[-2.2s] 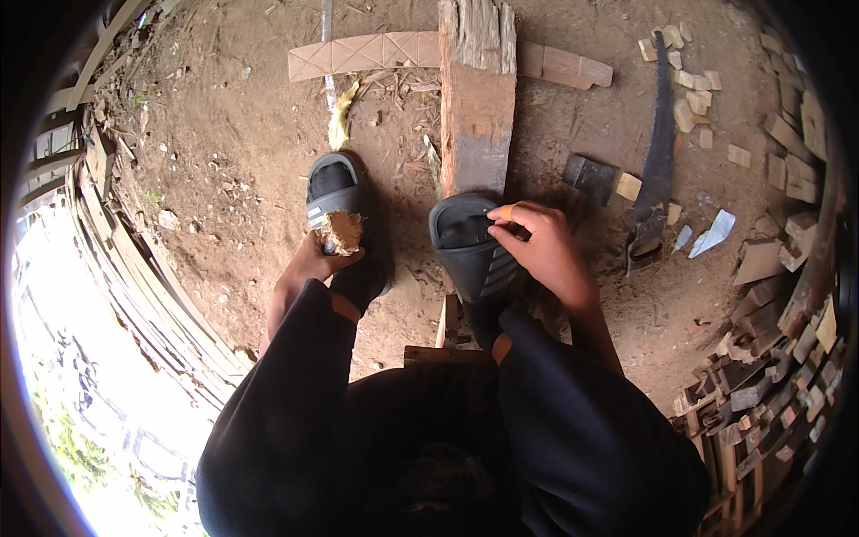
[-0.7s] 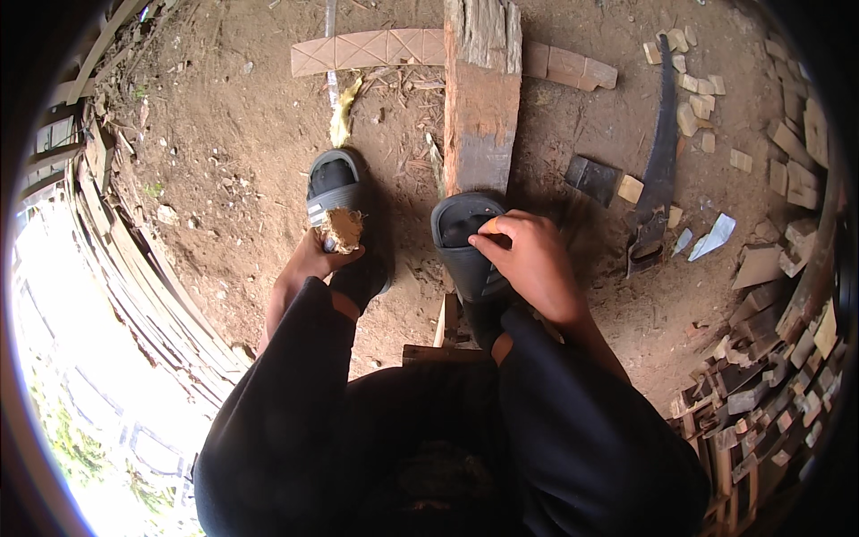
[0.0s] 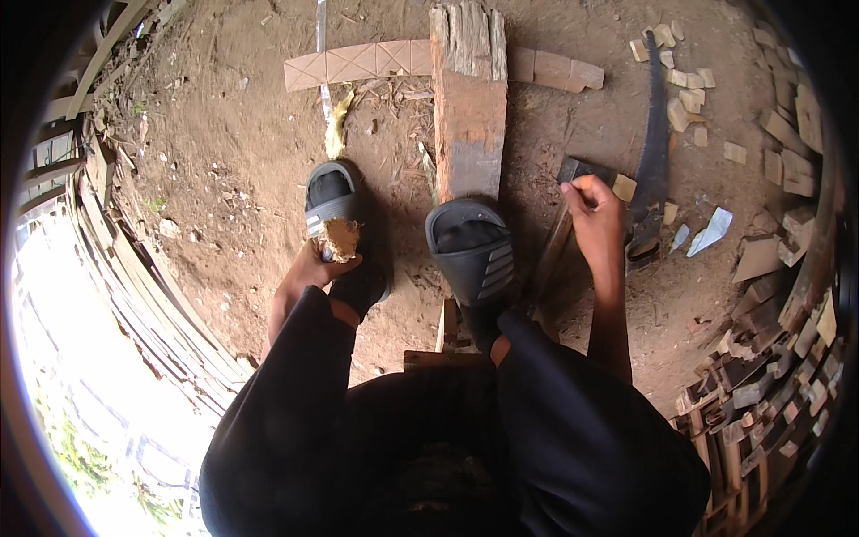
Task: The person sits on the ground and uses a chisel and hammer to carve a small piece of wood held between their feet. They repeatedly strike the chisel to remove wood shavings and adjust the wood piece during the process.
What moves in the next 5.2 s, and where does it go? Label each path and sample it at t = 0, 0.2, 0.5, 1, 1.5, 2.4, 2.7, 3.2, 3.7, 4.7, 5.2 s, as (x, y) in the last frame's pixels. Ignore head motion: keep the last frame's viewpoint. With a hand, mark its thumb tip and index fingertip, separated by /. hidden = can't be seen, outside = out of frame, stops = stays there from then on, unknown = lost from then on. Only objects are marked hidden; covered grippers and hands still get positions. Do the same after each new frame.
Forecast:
metal chisel with frayed wooden handle: (334, 244) (335, 244) (334, 243) (333, 242) (333, 241) (335, 240) (269, 239) (486, 40) (513, 55) (518, 52) (511, 53)
axe-head hammer with wooden handle: (561, 228) (561, 228) (561, 228) (568, 217) (568, 218) (594, 233) (596, 230) (557, 227) (558, 229) (742, 100) (710, 47)
left hand: (358, 260)/(353, 238) (359, 258)/(353, 237) (357, 261)/(352, 240) (355, 259)/(347, 236) (356, 258)/(346, 234) (358, 257)/(350, 233) (298, 243)/(292, 243) outside/(530, 13) (556, 14)/(543, 39) (564, 12)/(540, 33) (545, 11)/(532, 27)
right hand: (567, 186)/(570, 187) (563, 193)/(563, 177) (553, 203)/(562, 205) (546, 229)/(574, 220) (548, 229)/(576, 214) (594, 225)/(584, 221) (593, 220)/(582, 222) (538, 231)/(532, 233) (547, 225)/(535, 232) (692, 30)/(682, 7) (653, 19)/outside

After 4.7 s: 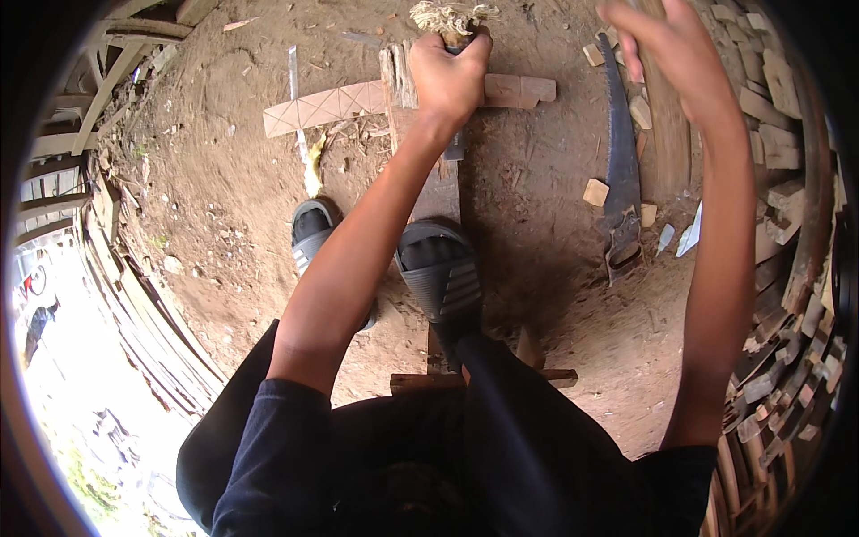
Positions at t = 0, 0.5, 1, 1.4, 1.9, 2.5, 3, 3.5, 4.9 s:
metal chisel with frayed wooden handle: (454, 81) (451, 82) (450, 83) (454, 87) (453, 90) (450, 89) (455, 99) (452, 102) (442, 87)
axe-head hammer with wooden handle: (660, 67) (607, 23) (587, 28) (567, 17) (554, 16) (579, 10) (535, 12) (602, 42) (650, 48)
left hand: (489, 33)/(472, 59) (475, 36)/(468, 53) (474, 41)/(465, 58) (478, 49)/(470, 68) (480, 52)/(467, 72) (471, 51)/(463, 66) (479, 60)/(472, 77) (483, 59)/(477, 82) (469, 33)/(460, 50)
right hand: (603, 15)/outside (561, 16)/outside (554, 29)/(538, 8) (563, 49)/(552, 29) (578, 56)/(558, 31) (556, 20)/(544, 6) (565, 36)/(548, 21) (574, 59)/(555, 40) (557, 18)/outside

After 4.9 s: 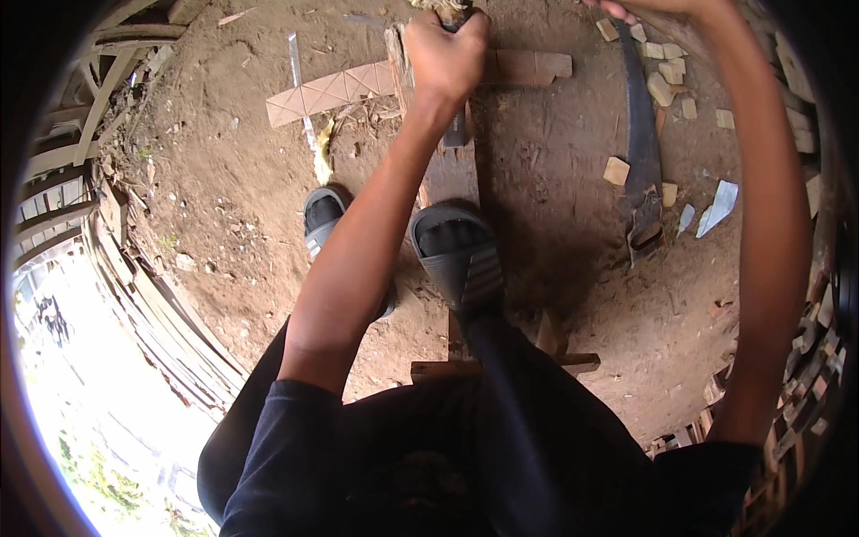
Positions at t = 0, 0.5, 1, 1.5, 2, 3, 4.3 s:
metal chisel with frayed wooden handle: (451, 64) (463, 66) (451, 79) (513, 176) (532, 154) (530, 140) (531, 132)
axe-head hammer with wooden handle: (671, 21) (696, 32) (655, 44) (590, 225) (554, 244) (633, 234) (647, 223)
left hand: (476, 7)/(467, 25) (492, 22)/(490, 38) (482, 35)/(476, 52) (563, 199)/(549, 188) (576, 184)/(566, 169) (581, 158)/(568, 145) (573, 152)/(563, 142)
right hand: outside outside outside (578, 203)/(571, 190) (551, 222)/(540, 225) (651, 210)/(627, 199) (670, 197)/(644, 184)

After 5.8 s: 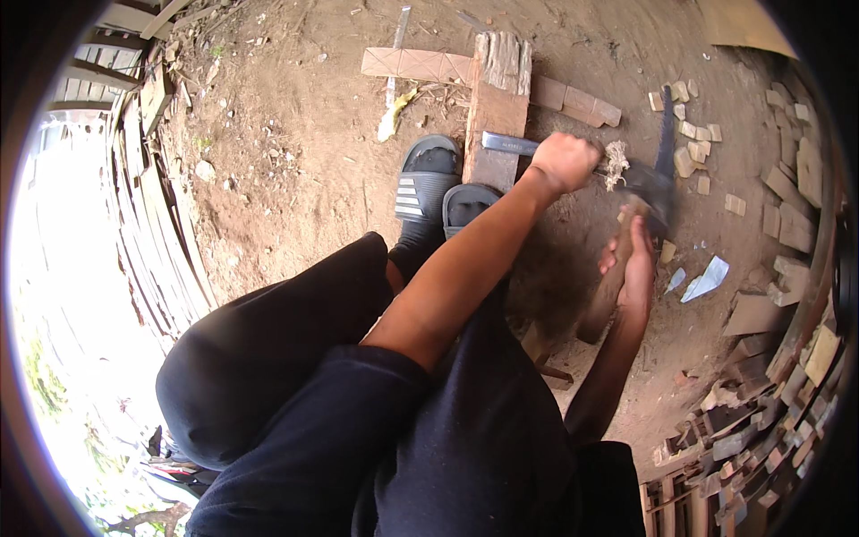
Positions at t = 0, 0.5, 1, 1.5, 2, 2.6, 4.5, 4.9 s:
metal chisel with frayed wooden handle: (553, 152) (588, 175) (579, 164) (572, 164) (568, 162) (566, 159) (550, 156) (552, 153)
axe-head hammer with wooden handle: (627, 235) (653, 262) (653, 253) (654, 250) (651, 245) (651, 242) (647, 240) (638, 236)
left hand: (585, 176)/(577, 161) (620, 202)/(615, 187) (614, 187)/(607, 177) (601, 183)/(601, 176) (598, 181)/(595, 172) (598, 184)/(592, 169) (579, 172)/(579, 164) (580, 166)/(578, 158)
right hand: (639, 217)/(623, 212) (669, 247)/(658, 242) (668, 248)/(656, 244) (667, 235)/(658, 225) (662, 224)/(648, 220) (669, 220)/(657, 215) (651, 224)/(641, 217) (646, 214)/(634, 209)

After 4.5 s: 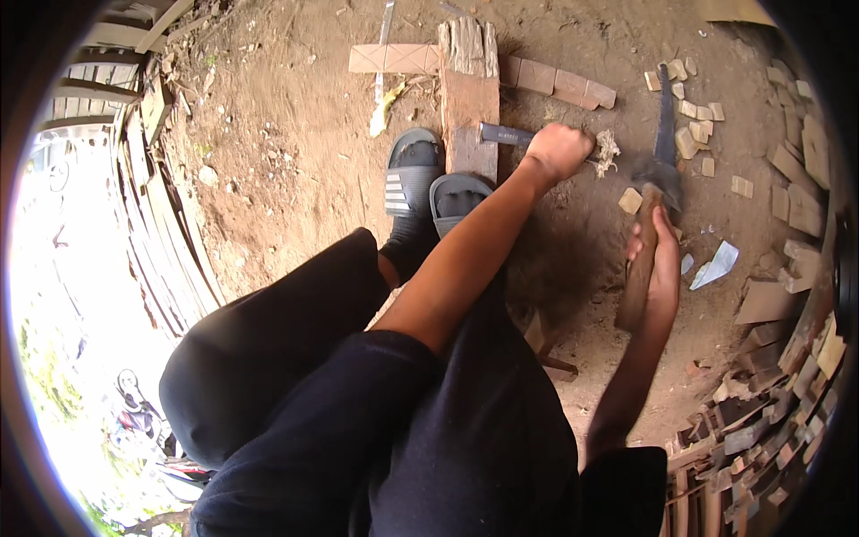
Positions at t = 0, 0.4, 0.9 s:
axe-head hammer with wooden handle: (650, 226) (641, 222) (624, 217)
left hand: (578, 158)/(577, 149) (578, 151)/(576, 143) (577, 146)/(575, 130)
right hand: (654, 208)/(643, 202) (648, 198)/(636, 193) (633, 196)/(623, 197)

